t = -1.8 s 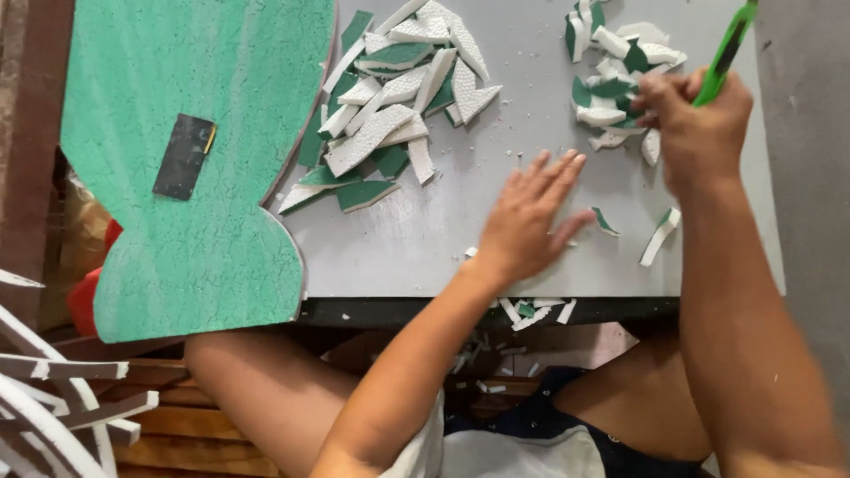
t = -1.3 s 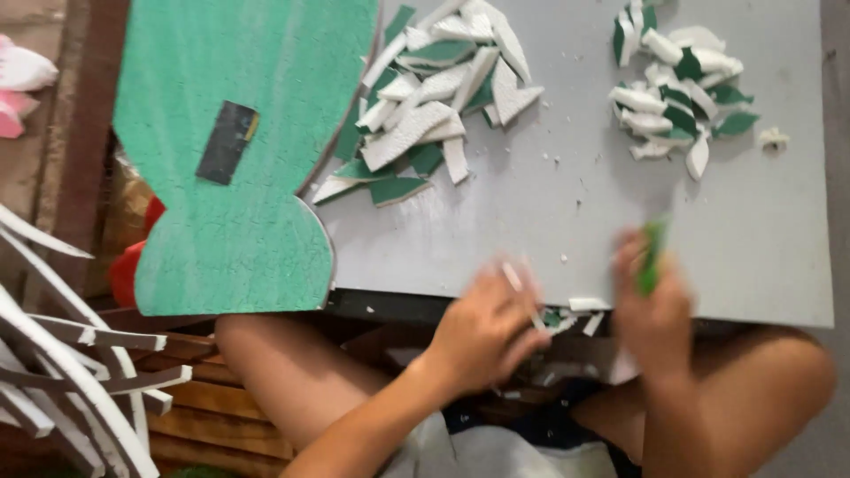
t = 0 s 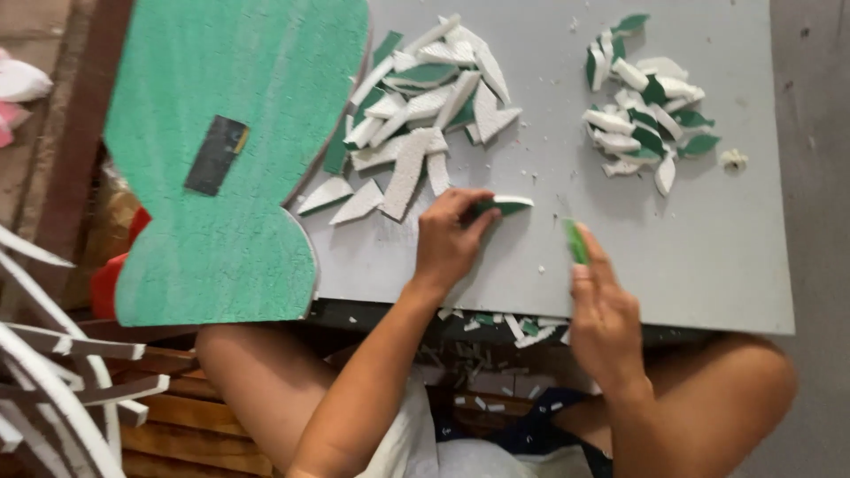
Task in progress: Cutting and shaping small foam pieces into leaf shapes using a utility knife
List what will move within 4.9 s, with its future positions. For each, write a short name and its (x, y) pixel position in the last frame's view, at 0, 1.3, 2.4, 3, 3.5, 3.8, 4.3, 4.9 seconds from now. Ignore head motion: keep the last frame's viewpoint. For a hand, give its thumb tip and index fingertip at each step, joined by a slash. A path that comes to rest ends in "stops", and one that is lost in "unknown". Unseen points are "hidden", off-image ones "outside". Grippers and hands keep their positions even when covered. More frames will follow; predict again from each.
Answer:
green utility knife: (575, 243) (526, 230) (531, 225) (537, 225) (619, 336) (556, 232) (525, 196) (502, 228)
green and white foam leaf piece: (502, 204) (511, 208) (513, 207) (516, 206) (498, 201) (487, 197) (481, 205) (483, 207)
left hand: (498, 214)/(493, 197) (498, 212)/(504, 201) (498, 211)/(505, 201) (500, 212)/(506, 202) (489, 210)/(488, 188) (479, 211)/(478, 173) (479, 197)/(475, 187) (483, 202)/(477, 179)
right hand: (577, 274)/(578, 232) (537, 271)/(530, 230) (546, 259)/(537, 222) (551, 267)/(543, 225) (641, 359)/(621, 341) (562, 265)/(548, 249) (522, 220)/(522, 209) (508, 256)/(507, 220)

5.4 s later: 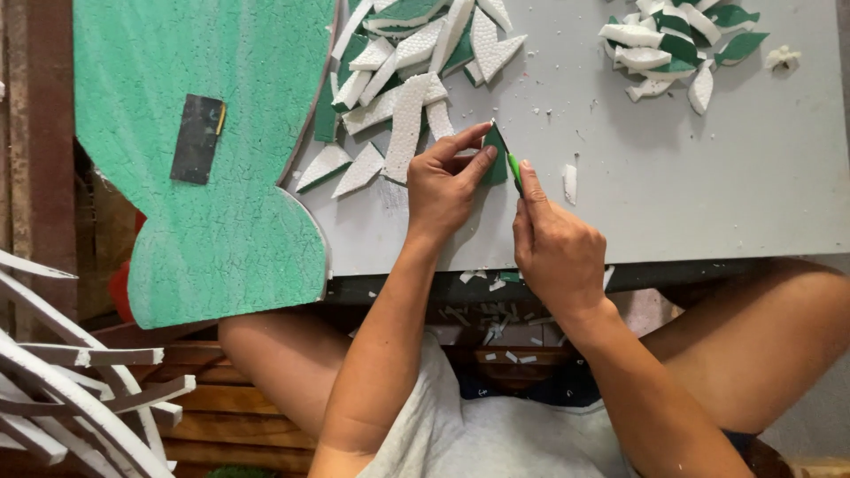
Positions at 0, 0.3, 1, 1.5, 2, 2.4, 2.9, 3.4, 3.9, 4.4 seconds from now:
green utility knife: (515, 170) (515, 167) (509, 159) (516, 171) (514, 170) (516, 172) (518, 181) (517, 183) (518, 187) (517, 197)
left hand: (496, 152)/(486, 124) (498, 153)/(488, 124) (495, 157)/(476, 118) (494, 157)/(475, 119) (494, 159)/(476, 119) (493, 165)/(476, 124) (490, 164)/(477, 127) stops
right hand: (529, 207)/(521, 163) (528, 206)/(522, 161) (525, 194)/(522, 152) (532, 208)/(526, 168) (529, 203)/(523, 167) (531, 203)/(522, 170) (530, 209)/(522, 174) (531, 214)/(523, 178) (527, 208)/(519, 180) (530, 215)/(513, 192)

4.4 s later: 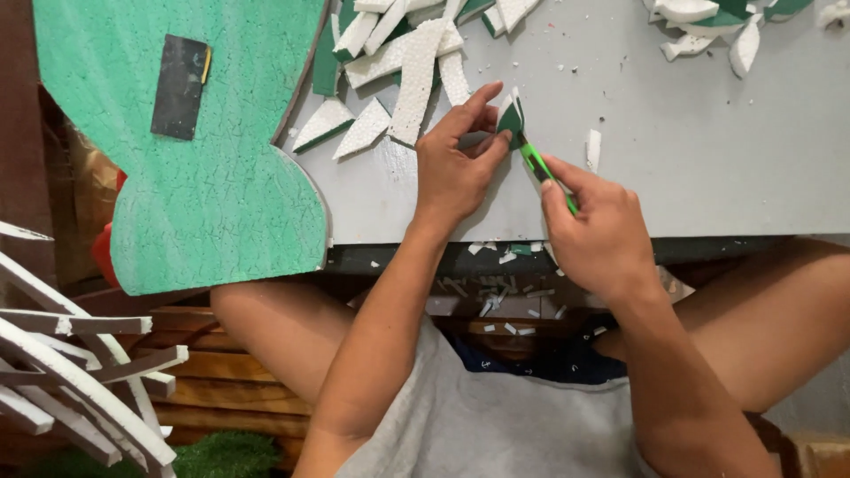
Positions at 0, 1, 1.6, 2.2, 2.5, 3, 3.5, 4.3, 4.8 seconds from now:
green utility knife: (537, 163) (577, 160) (551, 163) (553, 155) (549, 159) (550, 161) (545, 152) stops
left hand: (505, 133)/(497, 85) (506, 127)/(494, 93) (504, 133)/(501, 104) stops
right hand: (552, 183)/(532, 158) (581, 198)/(576, 147) (558, 197)/(550, 148) (563, 190)/(552, 140) (560, 192)/(549, 147) (561, 193)/(548, 150) (557, 182)/(540, 141) (552, 173)/(536, 137) (557, 179)/(540, 140)

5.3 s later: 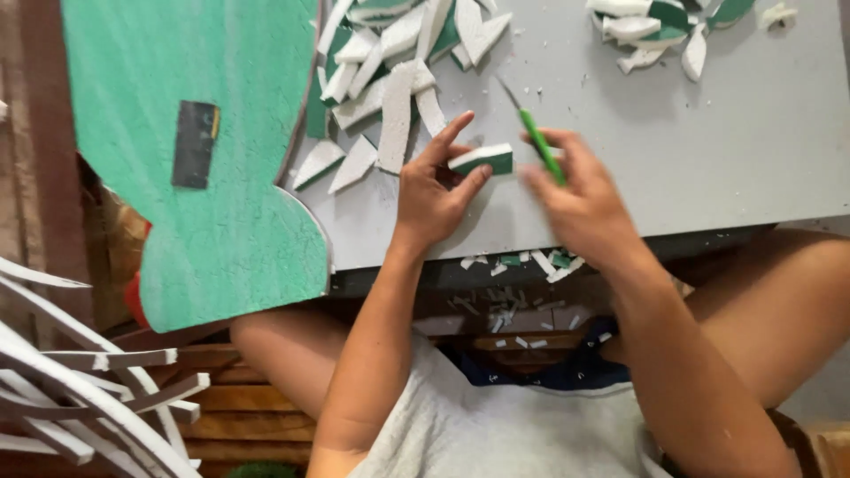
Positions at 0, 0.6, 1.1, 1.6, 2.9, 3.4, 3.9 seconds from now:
green utility knife: (539, 143) (559, 192) (513, 180) (503, 160) (553, 171) (500, 188) (503, 192)
left hand: (488, 168)/(467, 112) (482, 159)/(481, 147) (480, 157)/(489, 148) (482, 157)/(489, 145) (472, 155)/(458, 126) (473, 155)/(457, 129) (483, 164)/(455, 126)
right hand: (521, 173)/(521, 137) (567, 229)/(562, 182) (531, 218)/(515, 168) (526, 209)/(511, 158) (551, 199)/(543, 176) (505, 217)/(494, 164) (510, 220)/(496, 167)

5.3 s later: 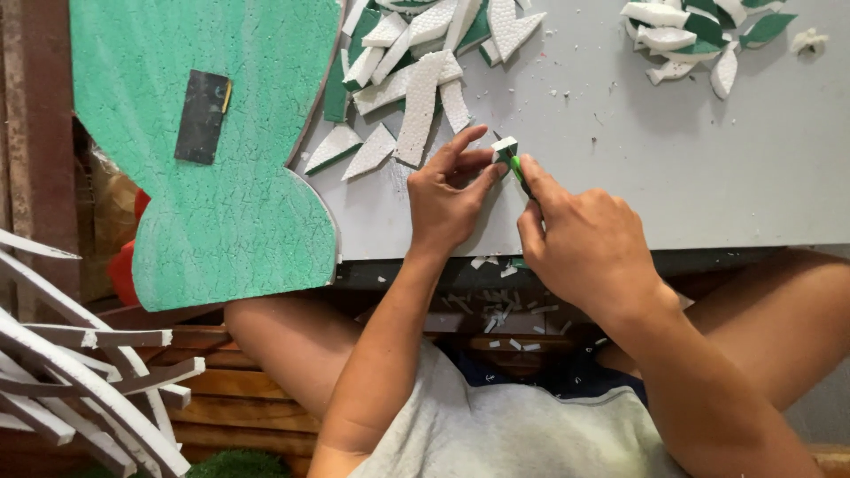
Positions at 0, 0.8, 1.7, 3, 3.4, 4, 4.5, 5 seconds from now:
green utility knife: (521, 174) (544, 197) (534, 207) (539, 204) (538, 204) (537, 201) (530, 192) (527, 195)
left hand: (504, 169)/(483, 125) (497, 157)/(477, 124) stops
right hand: (538, 208)/(523, 162) (550, 212)/(545, 170) (547, 209)/(518, 177) (546, 213)/(536, 175) (548, 209)/(532, 173) (548, 204)/(525, 170) (541, 196)/(518, 163) (535, 198)/(515, 162)

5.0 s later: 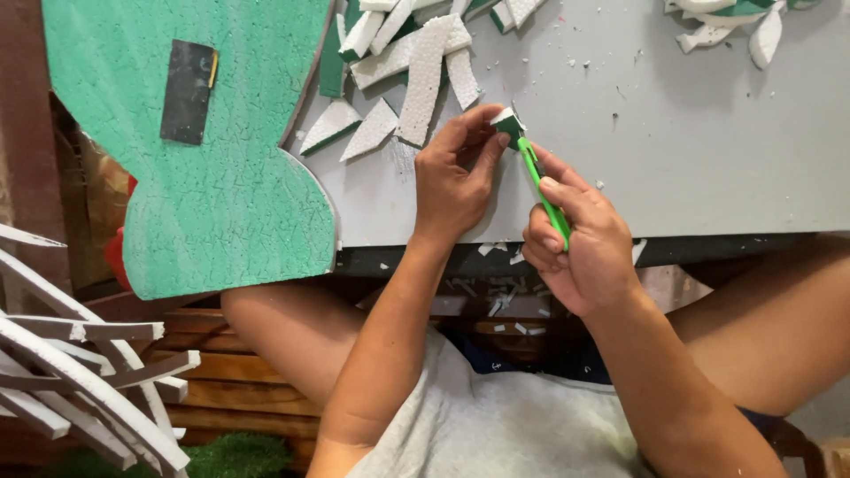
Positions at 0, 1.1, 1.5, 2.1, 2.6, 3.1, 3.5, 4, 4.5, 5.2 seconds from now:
green utility knife: (538, 179) (533, 176) (532, 179) (532, 181) (603, 230) (604, 151) (595, 149) (565, 194) (534, 198) (522, 206)
green and white foam leaf piece: (509, 127) (505, 130) (504, 131) (505, 132) (500, 138) (492, 135) (491, 143) (488, 151) (486, 141) (493, 140)
left hand: (505, 135)/(499, 105) (503, 139)/(475, 117) (502, 140)/(477, 125) (502, 141)/(479, 128) (497, 139)/(473, 94) (484, 142)/(453, 89) (488, 146)/(481, 101) (487, 155)/(480, 136) (496, 155)/(487, 127) (505, 153)/(494, 125)
right hand: (548, 183)/(526, 143) (543, 181)/(520, 143) (543, 187)/(521, 147) (541, 187)/(519, 147) (603, 234)/(582, 232) (589, 175)/(582, 177) (596, 170)/(583, 153) (581, 220)/(557, 214) (541, 212)/(527, 174) (528, 217)/(517, 173)

